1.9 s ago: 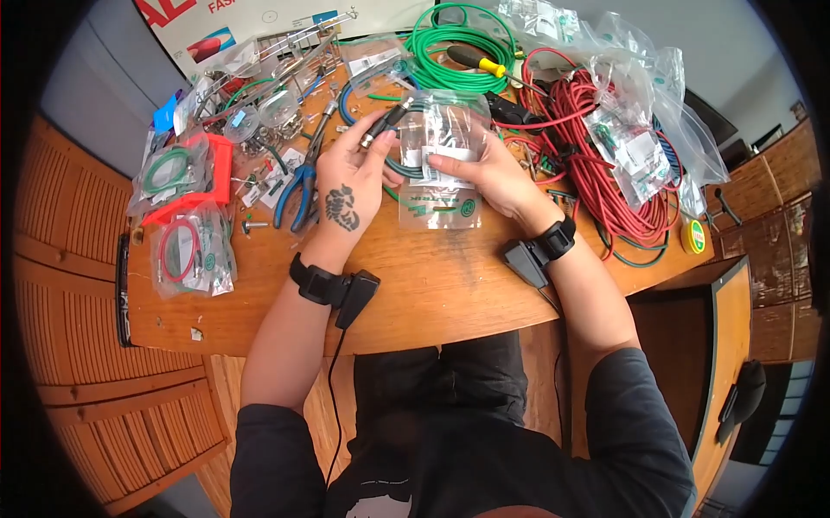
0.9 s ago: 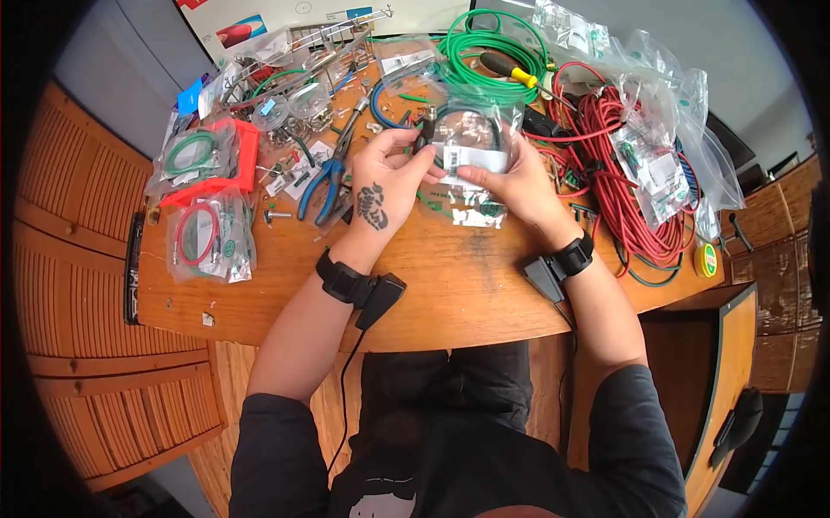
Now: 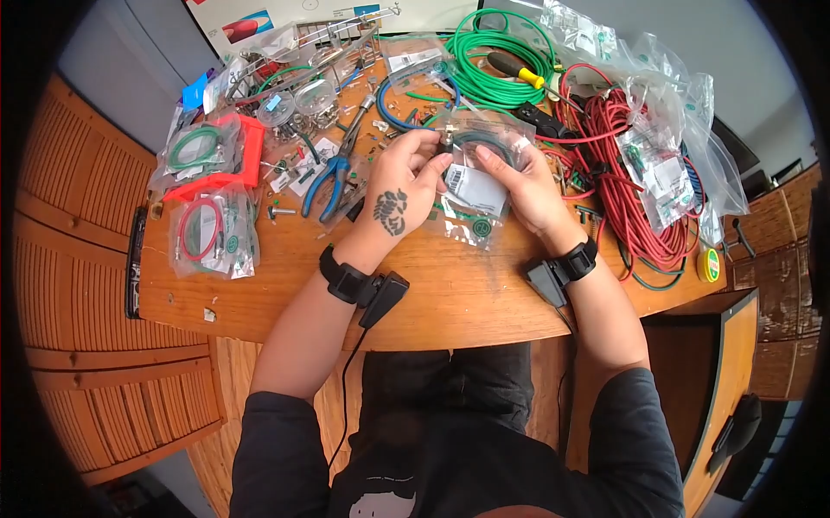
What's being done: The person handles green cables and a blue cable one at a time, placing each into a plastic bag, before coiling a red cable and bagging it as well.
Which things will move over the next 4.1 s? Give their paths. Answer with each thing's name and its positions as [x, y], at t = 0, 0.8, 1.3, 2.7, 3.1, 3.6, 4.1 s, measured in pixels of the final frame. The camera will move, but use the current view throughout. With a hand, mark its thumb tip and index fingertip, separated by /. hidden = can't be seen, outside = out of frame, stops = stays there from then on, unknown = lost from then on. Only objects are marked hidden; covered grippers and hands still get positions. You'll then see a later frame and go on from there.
clear plastic bag with white barcode label: [480, 179] [484, 188] [478, 197] [475, 203] [475, 201] [476, 197] [477, 188]
dark coiled cable with black connectors: [476, 163] [479, 174] [478, 187] [477, 186] [476, 183] [479, 179] [483, 172]
left hand: [449, 160]/[440, 140] [456, 166]/[449, 146] [455, 169]/[454, 148] [454, 160]/[457, 151] [450, 155]/[453, 142] [452, 154]/[458, 135] [450, 155]/[443, 127]
right hand: [481, 151]/[470, 131] [492, 141]/[470, 133] [497, 140]/[471, 135] [484, 146]/[468, 140] [491, 142]/[474, 135] [501, 132]/[476, 133] [505, 134]/[482, 125]

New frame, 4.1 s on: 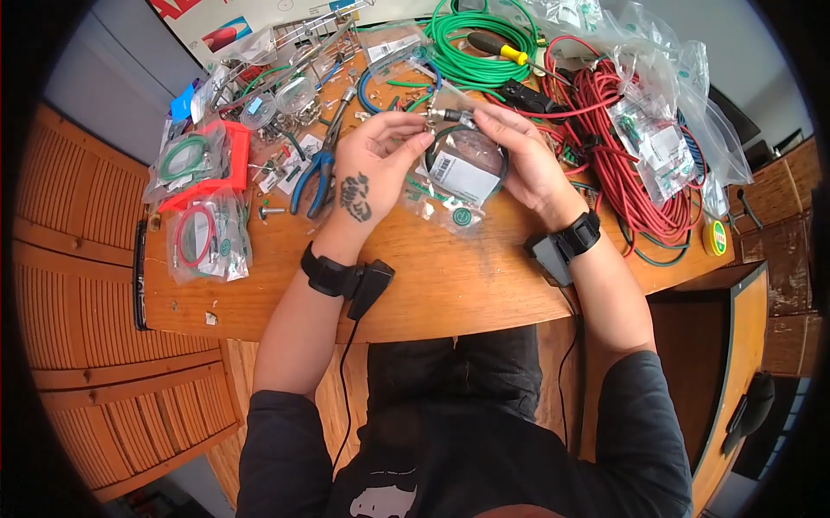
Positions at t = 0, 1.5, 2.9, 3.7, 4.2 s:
clear plastic bag with white barcode label: [459, 170] [461, 176] [470, 174] [472, 180] [465, 189]
left hand: [428, 138]/[420, 111] [430, 137]/[428, 124] [427, 147]/[423, 145] stops
right hand: [482, 112]/[460, 104] [463, 134]/[454, 119] [464, 132]/[460, 114] [459, 140]/[459, 126] [458, 145]/[456, 131]

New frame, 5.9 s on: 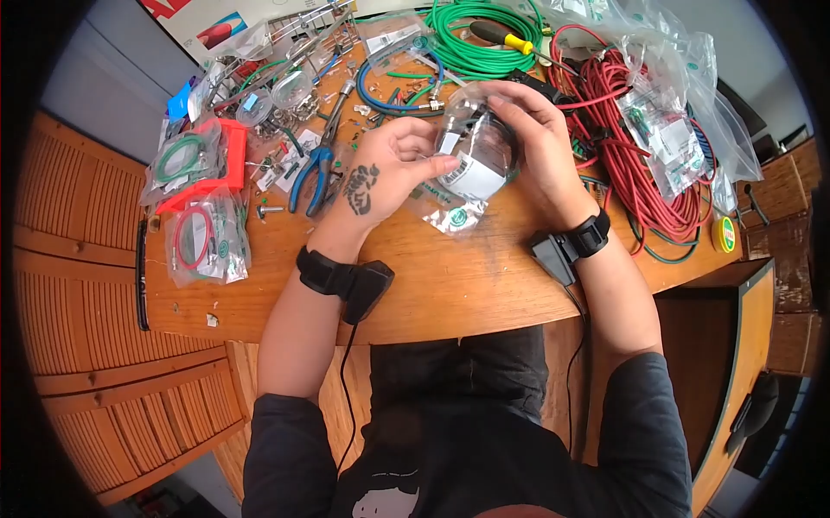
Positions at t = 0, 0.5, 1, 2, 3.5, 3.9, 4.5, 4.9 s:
clear plastic bag with white barcode label: [469, 162] [456, 176] [271, 138] [200, 236] stops
dark coiled cable with black connectors: [475, 150] [458, 163] [259, 138] [197, 237] stops
dark green cable with silver connectors: [396, 85] [396, 85] [396, 85] [396, 85] [375, 78] [440, 134] [452, 135] [466, 142]
left hand: [455, 163]/[448, 137] [449, 148]/[435, 108] [220, 161]/[208, 132] [369, 125]/[371, 105] [349, 135]/[341, 99] [372, 130]/[365, 125] [415, 141]/[410, 136] [438, 154]/[432, 139]
right hand: [496, 102]/[483, 82] [471, 122]/[463, 92] [512, 99]/[473, 75] [545, 90]/[515, 79] [480, 111]/[494, 65] [488, 115]/[481, 109] [453, 145]/[426, 142] [459, 133]/[438, 131]

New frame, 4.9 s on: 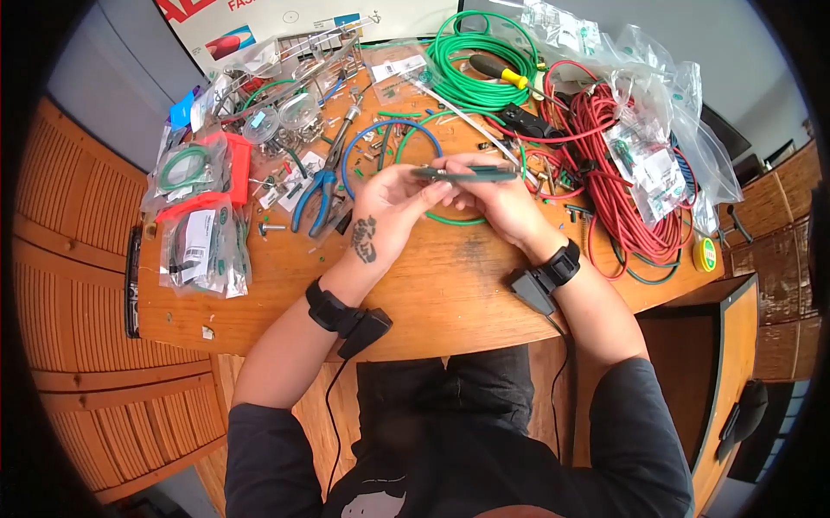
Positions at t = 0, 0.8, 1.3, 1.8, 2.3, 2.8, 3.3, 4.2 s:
dark green cable with silver connectors: [464, 174] [405, 144] [437, 162] [432, 177] [445, 192] [465, 209] [473, 184] [440, 191]
left hand: [441, 184]/[435, 170] [342, 143]/[343, 140] [402, 167]/[386, 145] [409, 175]/[416, 150] [418, 182]/[418, 160] [416, 201]/[438, 176] [404, 191]/[417, 148] [408, 170]/[418, 139]
right hand: [459, 165]/[439, 162] [479, 143]/[450, 148] [471, 145]/[449, 140] [456, 163]/[451, 166] [460, 157]/[451, 156] [450, 171]/[442, 171] [507, 133]/[501, 132] [460, 164]/[463, 159]

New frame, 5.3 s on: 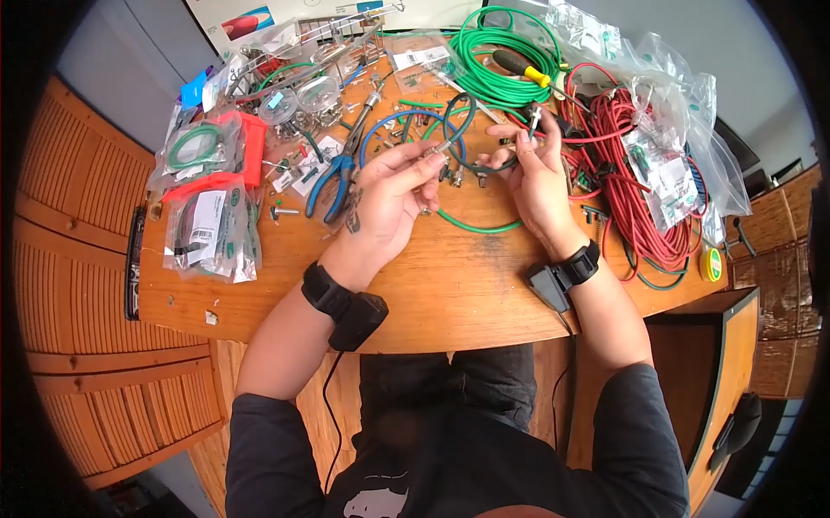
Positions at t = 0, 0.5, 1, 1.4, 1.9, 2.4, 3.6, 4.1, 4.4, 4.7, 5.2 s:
dark green cable with silver connectors: [464, 133] [505, 166] [490, 167] [482, 194] [481, 194] [474, 176] [450, 147] [509, 234] [455, 150] [449, 146] [456, 160]
clear plastic bag with white barcode label: [420, 61] [420, 61] [420, 61] [420, 61] [420, 61] [420, 61] [492, 70] [527, 119] [512, 117] [521, 122] [512, 113]
left hand: [432, 158]/[435, 146] [470, 194]/[472, 184] [462, 191]/[460, 180] [462, 199]/[466, 182] [467, 196]/[467, 171] [460, 182]/[453, 159] [425, 148]/[426, 131] [488, 226]/[497, 211] [414, 146]/[426, 138] [407, 142]/[420, 139] [424, 153]/[431, 152]
right hand: [523, 134]/[531, 107] [518, 130]/[504, 113] [533, 126]/[495, 127] [472, 165]/[469, 169] [489, 155]/[488, 162] [463, 86]/[457, 78] [506, 89]/[505, 80] [547, 112]/[547, 101] [505, 132]/[506, 119] stops

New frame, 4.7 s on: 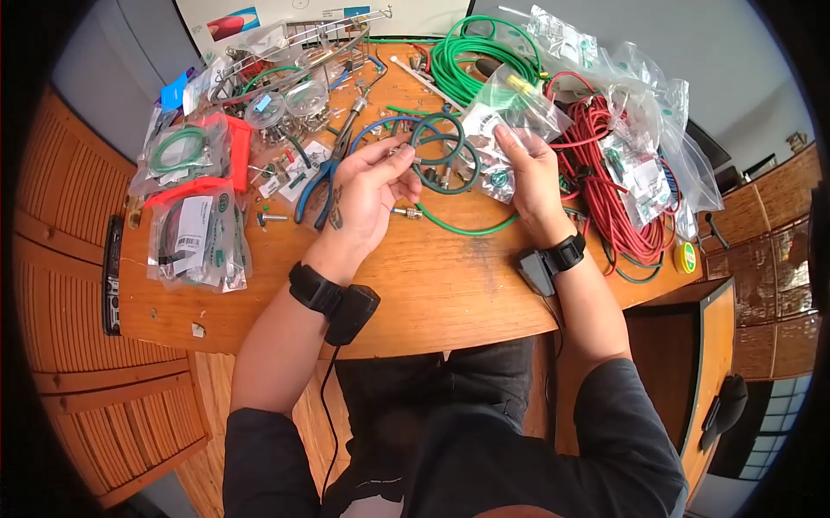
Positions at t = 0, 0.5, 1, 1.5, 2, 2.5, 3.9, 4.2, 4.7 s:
dark green cable with silver connectors: [444, 152] [448, 166] [442, 160] [439, 158] [434, 141] [425, 128] [418, 136] [430, 150] [438, 163]
clear plastic bag with white barcode label: [507, 129] [500, 121] [499, 123] [496, 126] [489, 126] [493, 132] stops
left hand: [404, 148]/[414, 145] [418, 159]/[423, 158] [410, 151]/[418, 150] [414, 150]/[410, 141] [411, 150]/[402, 130] [407, 143]/[407, 134] [408, 153]/[411, 148] [420, 169]/[425, 165] [434, 178]/[439, 173]
right hand: [498, 134]/[493, 127] [499, 136]/[490, 127] [482, 149]/[483, 127] [490, 142]/[485, 127] [479, 147]/[471, 138] [476, 150]/[472, 127] [481, 156]/[456, 128] [493, 146]/[467, 121] [493, 147]/[458, 128]

